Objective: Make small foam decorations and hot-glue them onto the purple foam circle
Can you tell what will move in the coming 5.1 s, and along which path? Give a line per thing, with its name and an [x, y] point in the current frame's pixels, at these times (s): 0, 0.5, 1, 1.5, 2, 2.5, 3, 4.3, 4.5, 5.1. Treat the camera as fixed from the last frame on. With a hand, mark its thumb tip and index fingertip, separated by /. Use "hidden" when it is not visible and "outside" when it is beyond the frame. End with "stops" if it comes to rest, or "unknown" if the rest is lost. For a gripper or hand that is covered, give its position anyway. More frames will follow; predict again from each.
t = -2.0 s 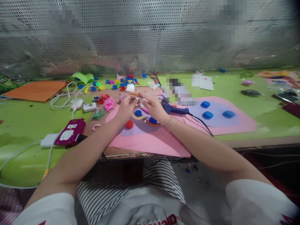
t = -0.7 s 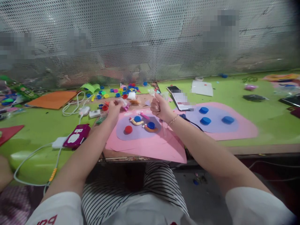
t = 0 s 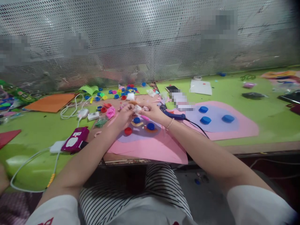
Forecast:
white clay in clear plastic wrap: [137, 109] [141, 111] [138, 107] [134, 105] [136, 105] [136, 103] [135, 104] [132, 105] [134, 105] [124, 107]
pale pink clay lump: [146, 108] [149, 106] [146, 103] [144, 105] [142, 107] [143, 105] [147, 98] hidden hidden [153, 104]
left hand: [139, 108]/[134, 110] [144, 113]/[139, 110] [139, 107]/[135, 106] [135, 105]/[130, 107] [133, 105]/[131, 106] [135, 105]/[131, 106] [133, 106]/[129, 106] [133, 107]/[129, 106] [134, 107]/[129, 107] [125, 106]/[120, 104]
right hand: [137, 112]/[135, 108] [140, 106]/[145, 110] [147, 101]/[141, 96] [138, 110]/[134, 107] [141, 104]/[139, 103] [140, 106]/[137, 100] [148, 97]/[146, 95] [136, 113]/[129, 109] [138, 109]/[133, 107] [150, 98]/[153, 98]

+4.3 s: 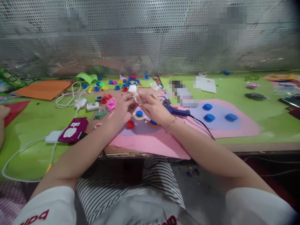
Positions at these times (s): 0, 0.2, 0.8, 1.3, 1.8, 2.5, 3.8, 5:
white clay in clear plastic wrap: [136, 97] [138, 97] [125, 99] hidden hidden hidden hidden hidden
pale pink clay lump: hidden hidden [157, 98] [160, 95] [161, 95] hidden [153, 95] [136, 101]
orange clay in clear plastic wrap: [135, 96] [135, 96] [135, 96] [135, 96] [134, 89] [137, 101] [142, 98] hidden
left hand: [136, 100]/[133, 98] [138, 99]/[133, 99] [127, 98]/[122, 95] [137, 100]/[139, 97] [134, 91]/[137, 90] [137, 103]/[140, 99] [140, 97]/[139, 96] [136, 97]/[137, 98]
right hand: [140, 106]/[132, 101] [142, 102]/[137, 99] [154, 90]/[158, 91] [158, 84]/[159, 91] [161, 82]/[159, 90] [145, 101]/[140, 100] [151, 99]/[152, 88] [142, 108]/[134, 97]

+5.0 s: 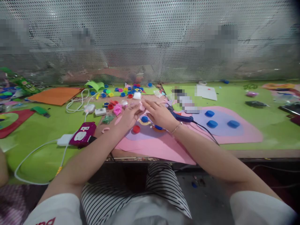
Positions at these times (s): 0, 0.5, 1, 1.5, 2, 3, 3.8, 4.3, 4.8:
pale pink clay lump: [142, 107] [143, 109] [144, 111] [148, 113] [147, 110] [146, 108] [156, 102] [147, 112] [153, 103]
left hand: [142, 104]/[143, 105] [147, 108]/[146, 110] [150, 113]/[145, 115] [149, 110]/[149, 111] [150, 110]/[150, 108] [145, 107]/[146, 107] [148, 109]/[148, 110] [150, 111]/[148, 115] [146, 109]/[146, 108]
right hand: [147, 114]/[140, 103] [148, 109]/[143, 105] [146, 111]/[144, 110] [149, 107]/[148, 111] [146, 111]/[143, 109] [151, 106]/[149, 101] [156, 100]/[154, 97] [145, 119]/[141, 103] [159, 98]/[157, 97]

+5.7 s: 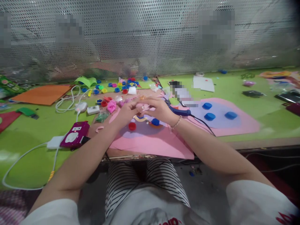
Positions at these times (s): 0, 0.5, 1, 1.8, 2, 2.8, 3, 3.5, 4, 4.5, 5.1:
white clay in clear plastic wrap: [119, 99] [119, 99] [119, 99] [119, 99] [119, 99] [119, 99] [119, 99] [119, 99] [119, 99] [139, 101] [140, 105]
pale pink clay lump: [143, 108] [141, 100] [144, 110] [146, 108] [142, 110] [146, 109] [147, 112] [156, 98] [155, 101] [152, 101] [149, 105]
left hand: [145, 108]/[144, 108] [141, 106]/[142, 102] [149, 113]/[147, 113] [147, 114]/[149, 109] [149, 110]/[145, 113] [139, 106]/[142, 107] [134, 98]/[147, 109] [117, 95]/[120, 89] [118, 98]/[117, 96] [141, 104]/[139, 103] [142, 106]/[139, 103]
right hand: [141, 113]/[138, 103] [153, 95]/[151, 91] [141, 107]/[140, 105] [141, 114]/[138, 106] [141, 112]/[139, 112] [143, 116]/[135, 104] [142, 116]/[135, 101] [155, 88]/[157, 97] [151, 92]/[147, 95] [147, 100]/[145, 100] [141, 109]/[140, 103]

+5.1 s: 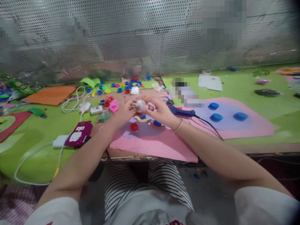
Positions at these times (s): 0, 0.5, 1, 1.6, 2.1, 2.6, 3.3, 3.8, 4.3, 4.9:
left hand: [144, 106]/[141, 104] [141, 103]/[142, 104] [142, 105]/[139, 104] [142, 107]/[139, 105] [141, 107]/[138, 107] [140, 109]/[137, 107] [140, 108]/[135, 107] [140, 108]/[138, 105] [139, 106]/[139, 105] [138, 113]/[139, 108]
right hand: [142, 110]/[141, 103] [146, 104]/[147, 104] [146, 105]/[149, 103] [145, 105]/[147, 105] [144, 107]/[143, 107] [142, 108]/[148, 110] [142, 109]/[144, 108] [143, 107]/[143, 105] [139, 111]/[141, 105] [141, 116]/[141, 107]

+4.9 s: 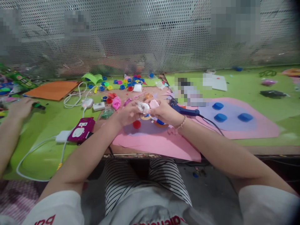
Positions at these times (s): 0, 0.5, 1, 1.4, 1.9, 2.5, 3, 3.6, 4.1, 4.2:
white clay in clear plastic wrap: [143, 108] [148, 110] [146, 106] [146, 108] [140, 102] [145, 106] stops
pale pink clay lump: [154, 104] [157, 103] [156, 101] [155, 99] [154, 98] [155, 100] [156, 102] [156, 103] [157, 100] [158, 100]
left hand: [142, 110]/[144, 106] [146, 106]/[145, 105] [147, 105]/[145, 106] [148, 105]/[148, 107] [139, 98]/[137, 99] [147, 107]/[146, 102] [147, 110]/[145, 106] [147, 109]/[147, 108] [148, 106]/[145, 106] [148, 105]/[145, 105]
right hand: [145, 113]/[145, 104] [151, 113]/[148, 101] [147, 109]/[142, 93] [144, 111]/[141, 96] [154, 98]/[151, 96] [147, 108]/[140, 101] [147, 107]/[148, 103] [148, 108]/[150, 106] [149, 103]/[150, 101] [149, 102]/[151, 101]

